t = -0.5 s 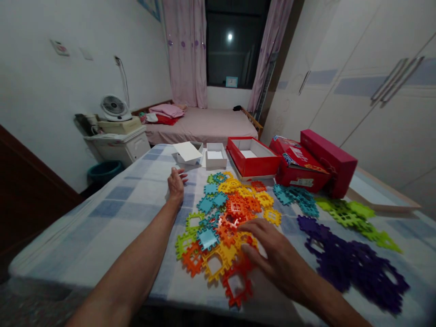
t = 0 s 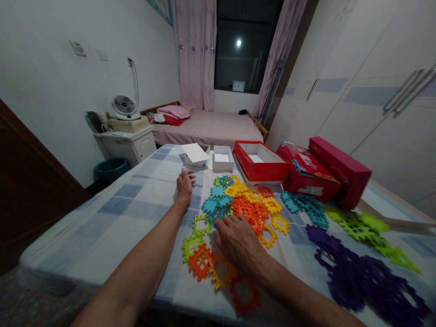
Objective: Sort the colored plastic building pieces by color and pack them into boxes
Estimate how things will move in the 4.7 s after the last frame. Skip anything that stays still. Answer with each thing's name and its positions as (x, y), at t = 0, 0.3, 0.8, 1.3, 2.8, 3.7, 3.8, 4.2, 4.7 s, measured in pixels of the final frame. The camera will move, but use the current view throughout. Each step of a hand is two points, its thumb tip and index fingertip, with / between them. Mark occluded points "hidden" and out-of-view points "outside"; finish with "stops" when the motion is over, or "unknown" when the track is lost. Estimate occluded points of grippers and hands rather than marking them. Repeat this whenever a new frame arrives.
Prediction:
bunch of teal building pieces: (218, 209) (218, 208) (214, 205) (214, 213) (199, 203) (304, 208) (300, 209) hidden hidden
right hand: (218, 232)/(217, 232) (230, 208)/(227, 207) (226, 205)/(223, 198) (228, 217)/(218, 205) (200, 208)/(204, 200) (298, 200)/(297, 195) (299, 199)/(299, 193) (240, 188)/(237, 182) (224, 178)/(226, 175)

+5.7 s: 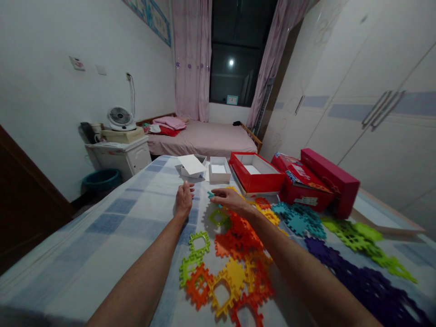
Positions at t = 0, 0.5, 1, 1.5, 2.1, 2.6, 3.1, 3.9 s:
teal frame piece: (213, 194) (274, 198) hidden hidden hidden hidden hidden hidden
solid teal square piece: (216, 208) (216, 208) (216, 208) (213, 219) (282, 210) hidden hidden hidden
bunch of small lime green pieces: (219, 217) (219, 217) (219, 217) (219, 217) (219, 217) (219, 217) (233, 219) (240, 214)
left hand: (186, 179)/(194, 186) (188, 179)/(196, 186) (189, 180)/(196, 187) (190, 180)/(196, 187) (190, 181)/(196, 187) (212, 193)/(210, 197) (223, 231)/(222, 205) (223, 224)/(222, 205)
right hand: (212, 199)/(209, 192) (269, 202)/(271, 194) (239, 218)/(236, 208) (210, 225)/(213, 215) (278, 208)/(278, 203) (242, 231)/(240, 218) stops

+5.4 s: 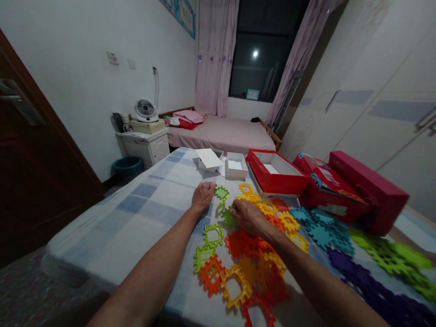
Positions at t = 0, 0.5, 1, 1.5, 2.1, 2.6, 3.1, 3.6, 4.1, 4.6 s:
bunch of small lime green pieces: (225, 209) (219, 203) (227, 202) (225, 215) (239, 205) outside (411, 265) hidden hidden hidden
bunch of lime green frame pieces: (208, 246) (208, 246) (208, 246) (208, 246) (208, 246) (208, 246) (208, 246) (208, 246) (219, 227) (219, 224)
right hand: (232, 209)/(233, 212) (217, 206)/(218, 198) (226, 199)/(222, 189) (223, 219)/(223, 203) (241, 207)/(238, 197) outside (416, 247)/(416, 241) outside/(192, 306) (222, 240)/(218, 222) (224, 210)/(223, 203)

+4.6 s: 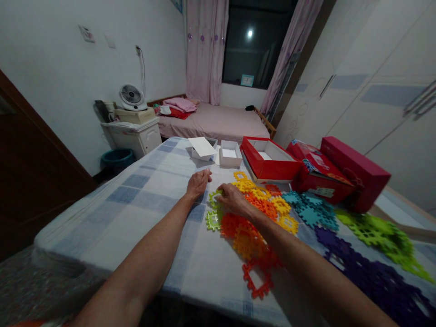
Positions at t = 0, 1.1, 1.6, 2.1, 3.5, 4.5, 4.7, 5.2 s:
bunch of lime green frame pieces: (215, 210) (242, 190) outside (407, 242) hidden hidden hidden hidden
heap of orange building pieces: (253, 216) (253, 216) (253, 216) (253, 216) (230, 217) (230, 217) (231, 217) (228, 220)
left hand: (209, 168)/(212, 178) (210, 170)/(212, 176) (211, 171)/(211, 177) (227, 181)/(225, 181) (226, 184)/(227, 179) (227, 186)/(229, 182) (229, 187)/(231, 183) (224, 181)/(225, 182)
right hand: (219, 197)/(218, 191) (242, 191)/(245, 191) outside unknown

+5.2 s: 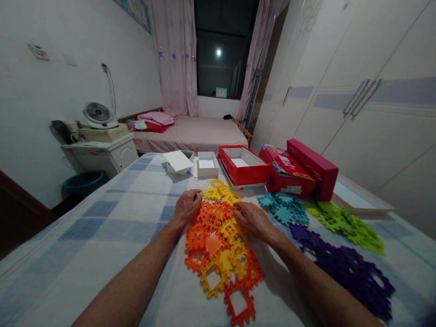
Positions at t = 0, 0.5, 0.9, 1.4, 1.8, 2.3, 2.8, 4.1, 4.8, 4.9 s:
bunch of yellow frame pieces: (235, 243) (235, 243) (235, 243) (237, 231) (235, 233) (239, 221) (243, 213) (250, 204) (251, 208) (251, 208)
large yellow arch frame piece: (213, 279) (213, 279) (213, 279) (213, 279) (213, 279) (213, 279) (213, 279) (213, 279) (227, 280) (229, 289)
heap of orange building pieces: (206, 234) (204, 240) (203, 242) (203, 238) (202, 245) stops
left hand: (201, 193)/(203, 194) (210, 199)/(213, 201) (209, 203)/(211, 208) (207, 198)/(209, 203) (221, 215)/(224, 213) (214, 211)/(214, 213) stops
right hand: (237, 209)/(234, 207) (230, 206)/(223, 202) (214, 224)/(216, 214) (231, 203)/(234, 206) (235, 225)/(233, 211) (235, 217)/(233, 210) (243, 212)/(240, 203) (247, 196)/(248, 192) (232, 268)/(232, 254) (235, 263)/(238, 257)

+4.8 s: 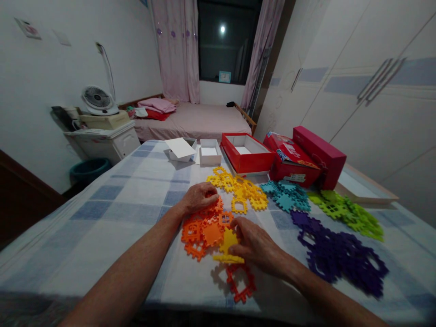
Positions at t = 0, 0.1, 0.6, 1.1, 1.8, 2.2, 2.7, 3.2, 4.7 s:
solid yellow square piece: (230, 242) (230, 242) (245, 190) (247, 190) (247, 190) hidden hidden hidden hidden
large yellow arch frame piece: (228, 259) (230, 266) (232, 284) (230, 273) (252, 191) hidden hidden hidden hidden
large dark orange frame piece: (240, 281) (240, 281) (240, 281) (240, 281) (240, 281) (240, 281) (240, 281) (242, 283) (242, 257)
orange triangle piece: (257, 250) (257, 250) (257, 250) (257, 250) (257, 250) (257, 250) (277, 251) (288, 256) hidden
heap of orange building pieces: (204, 229) (204, 229) (204, 229) (204, 229) (204, 229) (205, 231) (210, 234) (222, 226) (232, 238)
left hand: (216, 196)/(216, 198) (216, 196)/(216, 198) (216, 196)/(216, 198) (216, 196)/(216, 198) (224, 200)/(222, 204) (210, 193)/(210, 191) (219, 201)/(220, 196) (255, 310)/(273, 259) (230, 216)/(228, 201)
right hand: (233, 249)/(233, 236) (236, 244)/(239, 239) (251, 191)/(252, 188) (234, 294)/(223, 263) (255, 225)/(255, 220) (241, 201)/(239, 201) (253, 213)/(249, 206) stops

